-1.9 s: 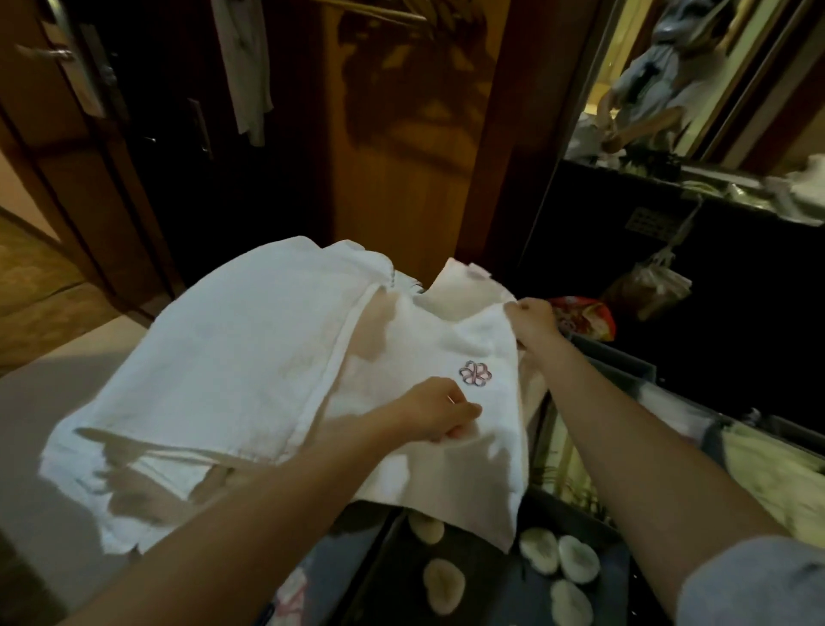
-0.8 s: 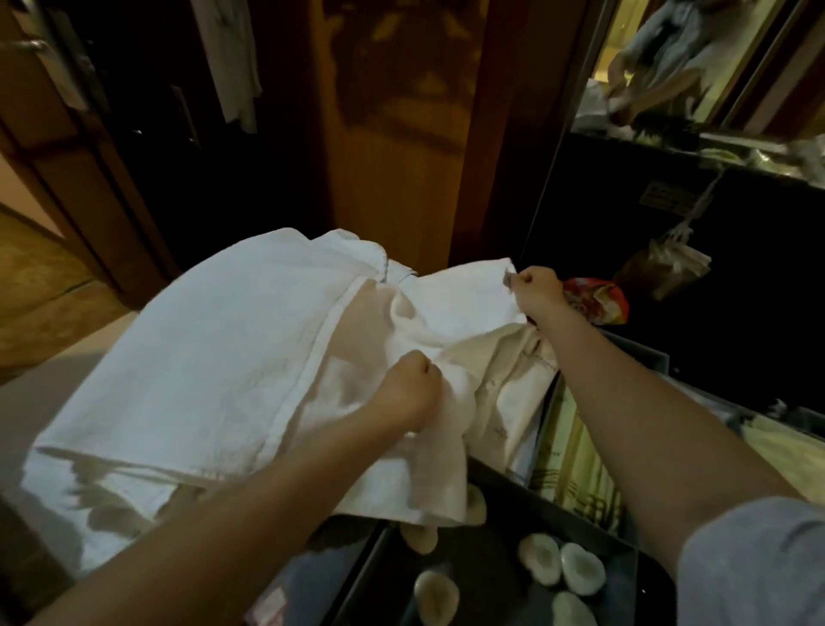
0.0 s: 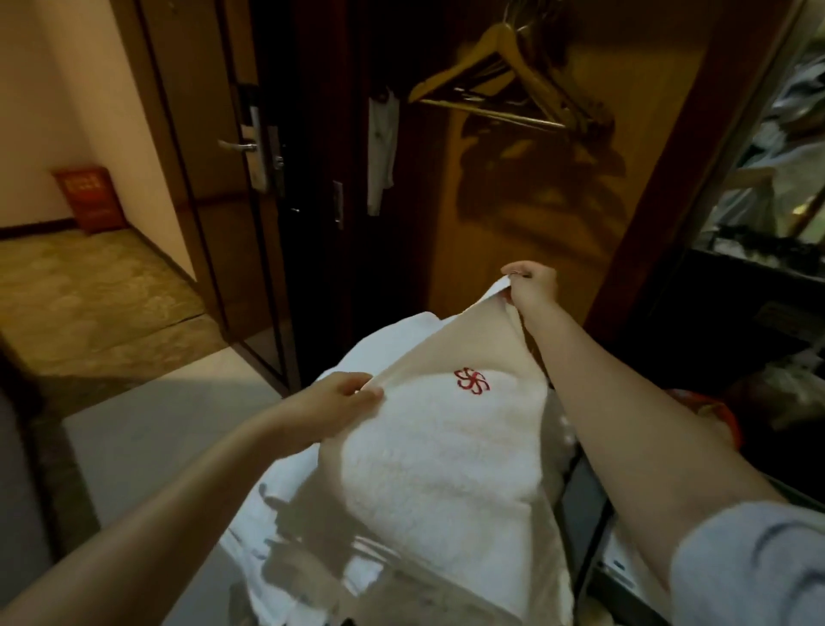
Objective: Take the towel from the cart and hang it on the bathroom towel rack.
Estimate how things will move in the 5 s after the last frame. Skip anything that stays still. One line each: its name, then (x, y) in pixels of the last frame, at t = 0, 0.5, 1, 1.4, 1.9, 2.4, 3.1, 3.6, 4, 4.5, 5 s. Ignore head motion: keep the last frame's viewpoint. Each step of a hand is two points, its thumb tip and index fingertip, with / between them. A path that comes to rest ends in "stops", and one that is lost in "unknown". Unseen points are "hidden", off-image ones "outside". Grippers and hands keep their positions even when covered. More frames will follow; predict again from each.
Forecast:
white towel with red flower logo: (445, 458) (396, 459) (410, 482) (393, 486) (412, 468) (409, 443) (418, 407) (329, 326) (66, 578) hidden hidden
left hand: (386, 387)/(392, 409) (321, 409)/(309, 427) (317, 447)/(311, 457) (299, 464)/(279, 488) (380, 367)/(371, 374) (361, 354)/(354, 374) (394, 279)/(399, 294) (210, 155)/(277, 180) unknown
right hand: (521, 279)/(501, 269) (423, 297)/(412, 292) (424, 339)/(430, 331) (424, 350)/(433, 335) (505, 393)/(529, 392) (525, 356)/(542, 350) (539, 297)/(518, 301) (446, 186)/(438, 206) (218, 267)/(193, 282) unknown

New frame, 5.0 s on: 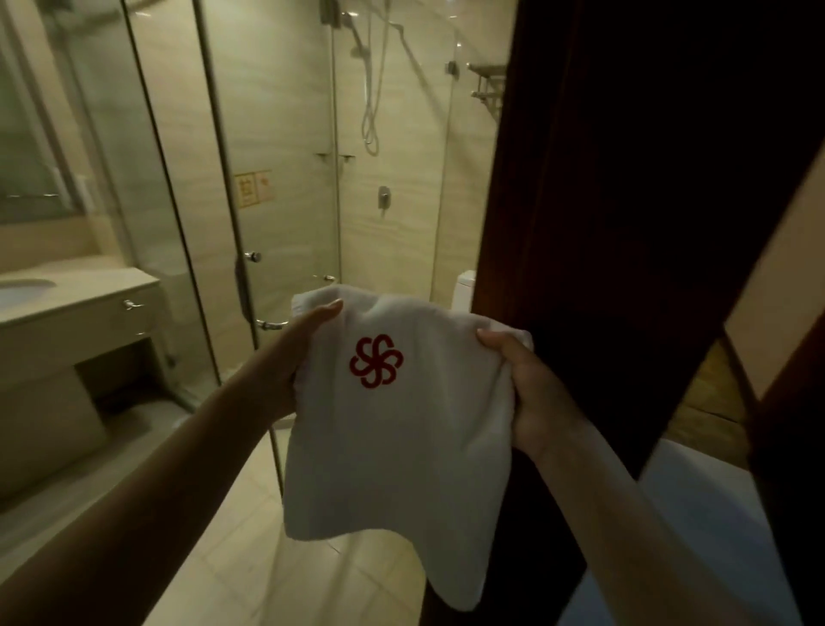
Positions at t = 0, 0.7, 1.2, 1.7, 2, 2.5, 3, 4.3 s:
white towel with red flower logo: (397, 426) (301, 329) (371, 271) (408, 267) (419, 245) (449, 217) (473, 203) (498, 136)
left hand: (350, 302)/(366, 313) (257, 257)/(272, 266) (345, 221)/(356, 231) (400, 220)/(402, 225) (412, 208)/(413, 208) (438, 183)/(437, 195) (463, 171)/(466, 175) (484, 87)/(485, 87)
right hand: (472, 332)/(453, 339) (367, 270)/(359, 272) (417, 235)/(410, 237) (451, 230)/(452, 222) (456, 211)/(455, 205) (486, 193)/(484, 187) (508, 180)/(503, 172) (527, 98)/(523, 93)

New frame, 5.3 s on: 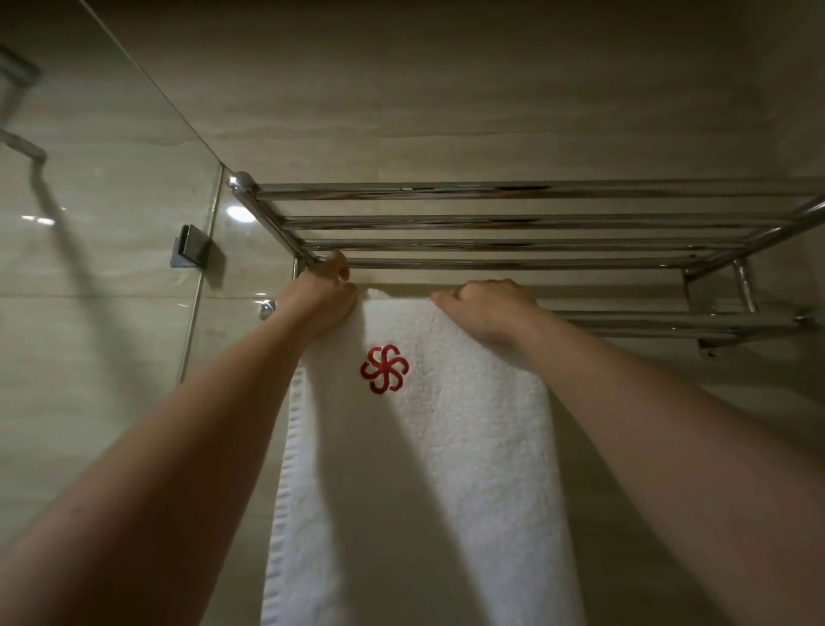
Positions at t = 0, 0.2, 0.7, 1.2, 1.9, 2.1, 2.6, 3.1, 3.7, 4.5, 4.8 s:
white towel with red flower logo: (423, 462) (427, 458) (438, 457) (435, 459) (429, 474) (416, 467) (417, 447) (409, 429) (410, 431) (392, 442) (392, 442)
left hand: (353, 280)/(348, 280) (340, 273)/(337, 288) (295, 276)/(283, 288) (345, 343)/(294, 321) (346, 358)/(354, 370) (345, 347)/(353, 360) (311, 292)/(322, 307) (320, 296)/(329, 298) (379, 326)/(345, 279) outside unknown
right hand: (432, 287)/(448, 306) (429, 288)/(457, 293) (431, 290)/(452, 303) (440, 279)/(463, 293) (444, 284)/(460, 311) (483, 302)/(494, 266) (521, 298)/(515, 282) (509, 303)/(511, 304) (515, 319)/(514, 298) outside unknown

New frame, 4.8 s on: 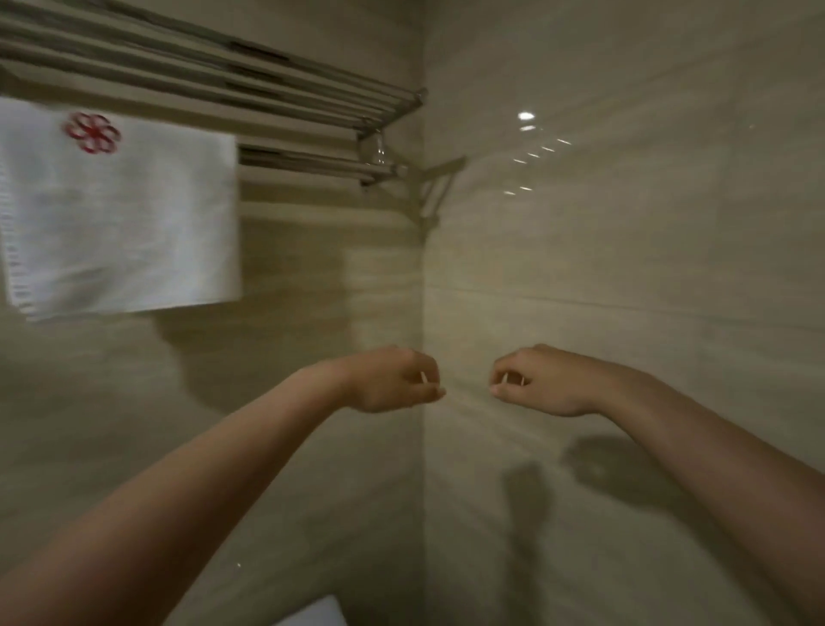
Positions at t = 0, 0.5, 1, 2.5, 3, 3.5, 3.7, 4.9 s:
left hand: (446, 387)/(439, 392) outside unknown
right hand: (483, 388)/(487, 394) outside unknown

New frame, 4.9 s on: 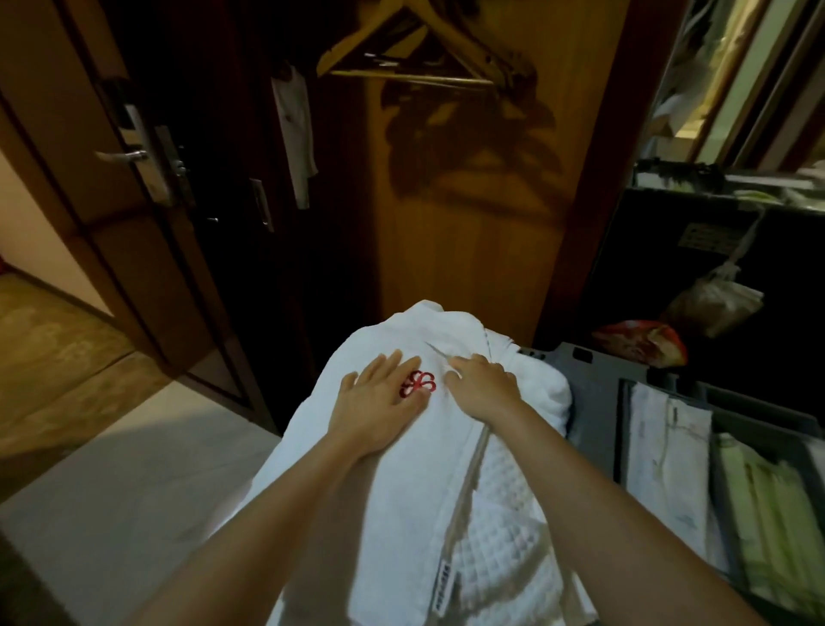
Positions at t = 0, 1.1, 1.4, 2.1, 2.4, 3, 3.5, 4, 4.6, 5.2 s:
white towel with red flower logo: (393, 465) (391, 457) (387, 446) (390, 433) (371, 402) (287, 406) outside hidden hidden hidden
left hand: (425, 386)/(418, 354) (425, 385)/(416, 349) (389, 350)/(371, 325) (382, 304)/(380, 319) (350, 270)/(360, 281) (254, 199)/(275, 213) unknown
right hand: (449, 368)/(451, 355) (464, 339)/(474, 343) (477, 354)/(474, 361) (491, 357)/(490, 372) (499, 301)/(478, 312) (368, 215)/(361, 230) (97, 313)/(91, 376) unknown

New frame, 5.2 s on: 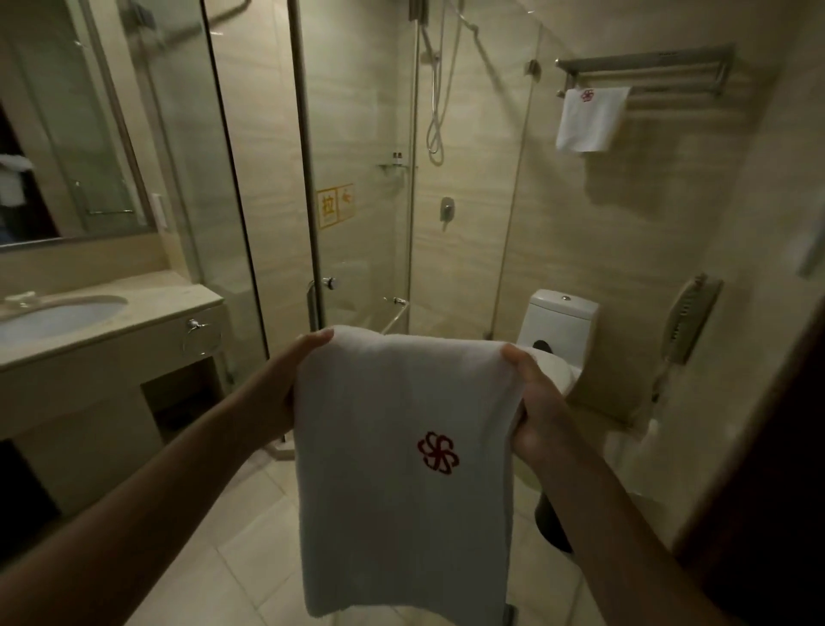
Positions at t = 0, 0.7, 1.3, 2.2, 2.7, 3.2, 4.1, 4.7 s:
white towel with red flower logo: (406, 471) (455, 311) (514, 259) (566, 222) (579, 193) (628, 156) (664, 131) (663, 135)
left hand: (343, 328)/(346, 339) (427, 249)/(437, 258) (503, 203)/(503, 213) (551, 176)/(549, 186) (570, 158)/(572, 160) (612, 115)/(611, 120) (656, 77)/(651, 68) (665, 76)/(656, 82)
right hand: (500, 346)/(496, 361) (504, 254)/(498, 263) (563, 215)/(559, 226) (605, 182)/(602, 184) (616, 165)/(615, 167) (670, 117)/(671, 120) (691, 74)/(710, 58) (685, 76)/(699, 75)

